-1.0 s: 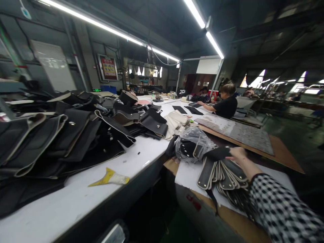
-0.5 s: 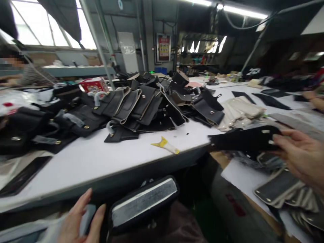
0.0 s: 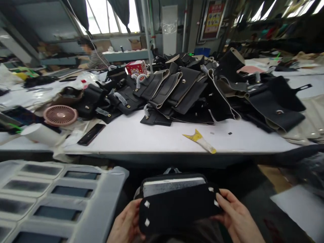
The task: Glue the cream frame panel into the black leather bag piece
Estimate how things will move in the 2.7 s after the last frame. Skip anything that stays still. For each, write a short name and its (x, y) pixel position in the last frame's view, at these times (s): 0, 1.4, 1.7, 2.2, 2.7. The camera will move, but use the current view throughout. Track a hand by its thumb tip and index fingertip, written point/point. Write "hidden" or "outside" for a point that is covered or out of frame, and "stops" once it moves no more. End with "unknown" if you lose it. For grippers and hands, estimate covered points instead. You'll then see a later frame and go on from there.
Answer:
black leather base panel with studs: (180, 208) (174, 187) stops
left hand: (139, 200)/(146, 203) (144, 180)/(140, 191) stops
right hand: (217, 195)/(214, 194) (203, 178)/(207, 188) (203, 176)/(208, 186) (204, 177)/(209, 187) (204, 178)/(209, 189)

